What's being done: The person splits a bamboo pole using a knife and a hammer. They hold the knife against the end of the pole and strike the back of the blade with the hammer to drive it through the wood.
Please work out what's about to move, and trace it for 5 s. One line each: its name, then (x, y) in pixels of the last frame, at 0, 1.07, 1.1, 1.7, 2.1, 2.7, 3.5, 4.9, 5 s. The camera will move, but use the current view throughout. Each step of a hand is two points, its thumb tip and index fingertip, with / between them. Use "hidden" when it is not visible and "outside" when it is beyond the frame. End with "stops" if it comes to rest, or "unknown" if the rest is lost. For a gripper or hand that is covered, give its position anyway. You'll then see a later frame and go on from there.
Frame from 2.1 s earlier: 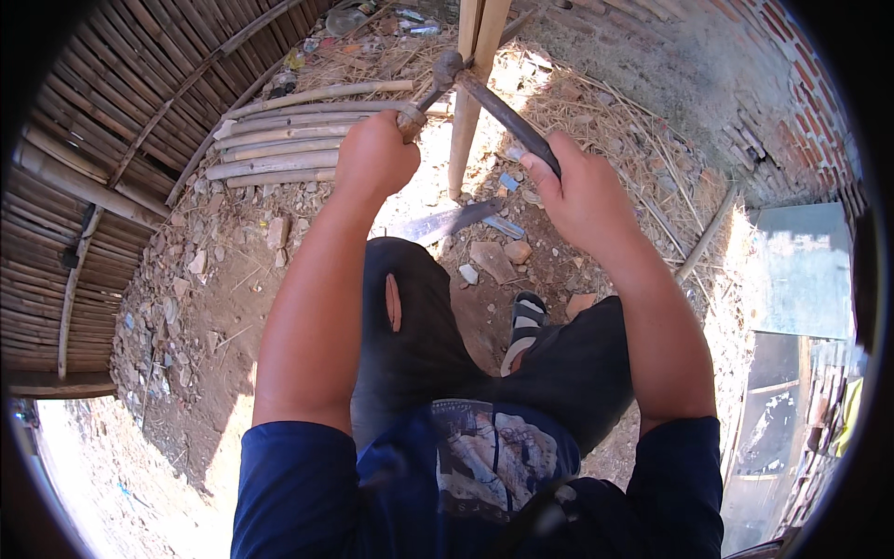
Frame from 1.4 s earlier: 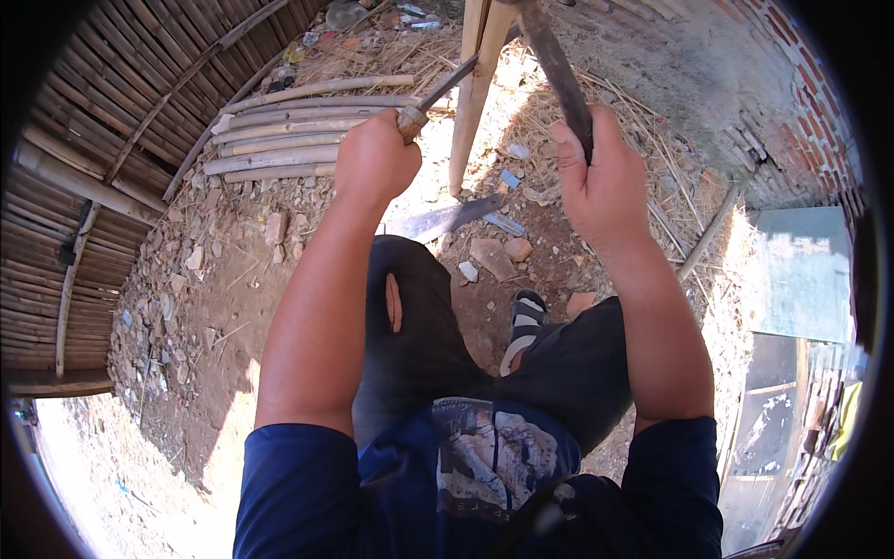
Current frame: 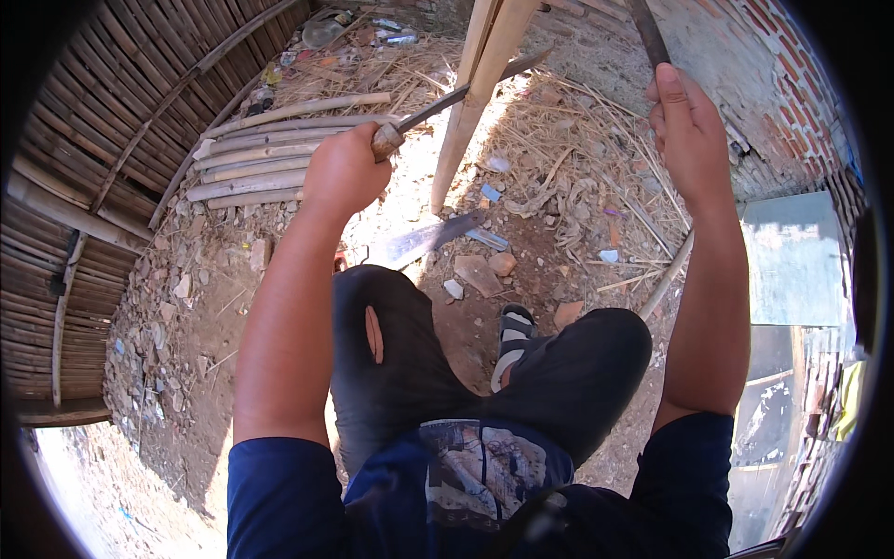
long knife with wooden handle: (453, 98) (419, 87) (421, 85) (429, 79) (446, 85) (450, 87) (424, 77) (447, 79) (449, 79)
hammer with dark handle: (647, 31) (625, 59) (619, 69) (594, 18) (606, 10) (576, 68) (629, 24) (626, 35) (572, 68)
partly split bamboo pole: (471, 95) (442, 70) (444, 69) (453, 67) (469, 72) (476, 71) (445, 80) (466, 79) (467, 80)
left hand: (379, 163)/(378, 138) (382, 132)/(351, 130) (383, 130)/(353, 130) (384, 124)/(360, 126) (388, 129)/(373, 119) (386, 134)/(375, 123) (366, 130)/(357, 120) (380, 132)/(370, 124) (382, 132)/(372, 123)
right hand: (655, 75)/(645, 101) (665, 114)/(653, 134) (663, 115)/(655, 133) (628, 66)/(637, 91) (629, 60)/(636, 86) (603, 99)/(615, 124) (631, 65)/(625, 94) (621, 71)/(623, 99) (598, 92)/(609, 117)

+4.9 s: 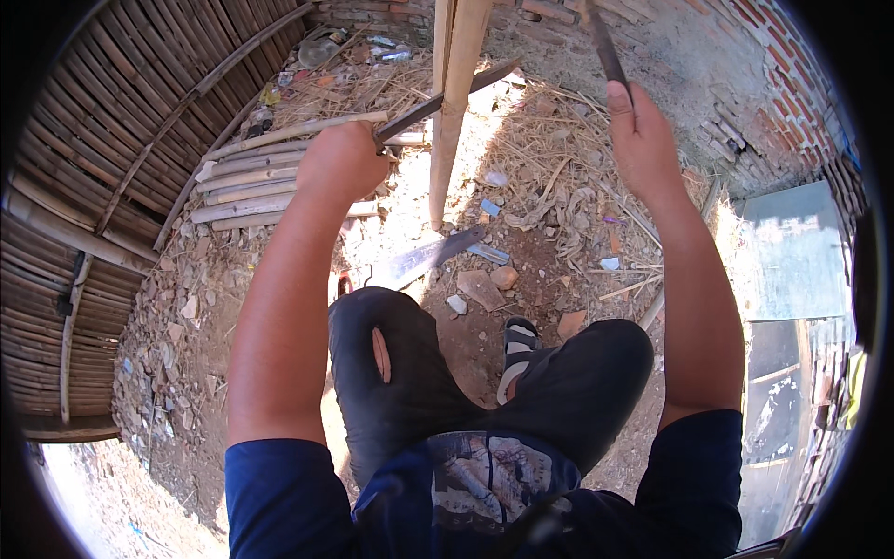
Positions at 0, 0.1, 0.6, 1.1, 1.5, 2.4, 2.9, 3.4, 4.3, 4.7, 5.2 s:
long knife with wooden handle: (434, 103) (437, 103) (442, 107) (450, 109) (455, 109) (452, 111) (446, 114) (439, 112) (440, 117) (453, 118) (444, 113)
hammer with dark handle: (606, 48) (555, 85) (568, 78) (588, 60) (578, 77) (585, 70) (624, 47) (639, 48) (622, 55) (604, 66) (614, 78)
partly split bamboo pole: (453, 102) (453, 103) (460, 104) (465, 109) (470, 108) (468, 107) (462, 111) (454, 114) (456, 120) (467, 122) (456, 122)
right hand: (602, 85)/(606, 111) (581, 108)/(594, 130) (589, 105)/(603, 131) (611, 97)/(617, 131) (600, 108)/(614, 136) (610, 106)/(617, 135) (634, 86)/(628, 117) (634, 92)/(624, 124) (619, 96)/(611, 128) (610, 105)/(612, 138) (624, 119)/(609, 147)

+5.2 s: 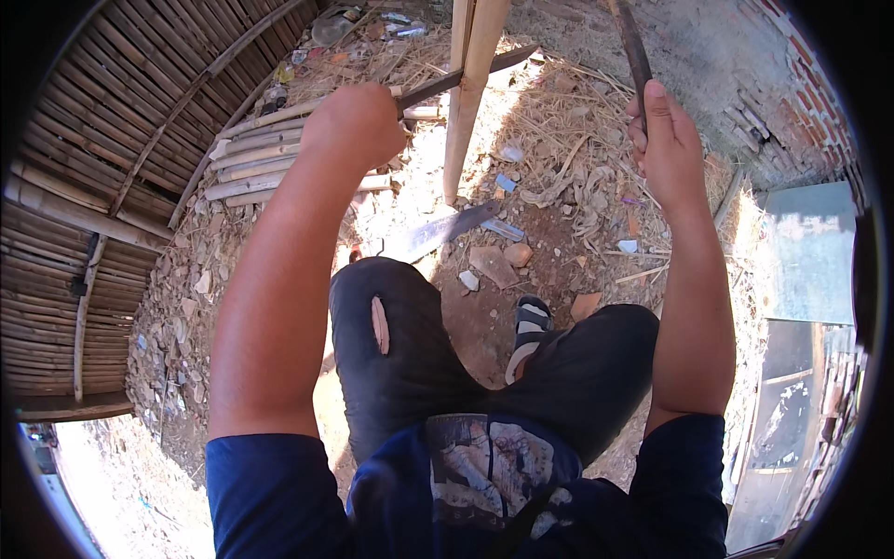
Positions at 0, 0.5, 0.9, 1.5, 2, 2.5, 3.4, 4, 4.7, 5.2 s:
long knife with wooden handle: (454, 80) (452, 74) (491, 66) (518, 70) (503, 81) (491, 86) (414, 79) (416, 89) (417, 98) (418, 99)
hammer with dark handle: (633, 46) (654, 145) (656, 205) (671, 213) (661, 210) (650, 210) (633, 113) (548, 73) (617, 3) (583, 60)
partly split bamboo pole: (467, 89) (471, 75) (508, 74) (534, 83) (518, 86) (503, 90) (435, 63) (444, 52) (444, 59) (446, 62)
left hand: (384, 128)/(378, 119) (394, 124)/(377, 116) (457, 110)/(416, 103) (495, 115)/(464, 118) (500, 134)/(465, 137) (500, 132)/(462, 139) (384, 134)/(344, 140) (374, 146)/(348, 149) (355, 155)/(348, 148) (352, 155)/(346, 150)
right hand: (644, 88)/(629, 120) (664, 163)/(630, 183) (658, 182)/(658, 194) (676, 192)/(676, 198) (662, 194)/(664, 202) (648, 189)/(649, 193) (634, 173)/(625, 178) (587, 119)/(603, 121) (633, 77)/(637, 98) (606, 108)/(619, 130)

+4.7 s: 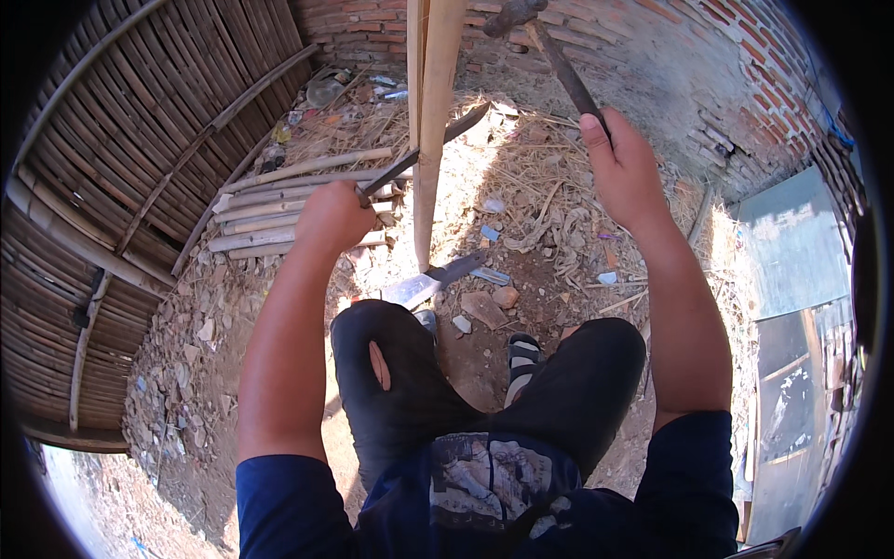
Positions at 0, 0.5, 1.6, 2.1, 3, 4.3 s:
hammer with dark handle: (562, 67) (539, 118) (578, 74) (573, 94) (572, 110) (507, 157)
partly split bamboo pole: (432, 126) (433, 128) (437, 141) (436, 145) (429, 152) (430, 157)
right hand: (576, 126)/(584, 142) (559, 154)/(573, 170) (582, 132)/(587, 156) (569, 156)/(576, 180) (556, 160)/(565, 186) (534, 179)/(548, 199)

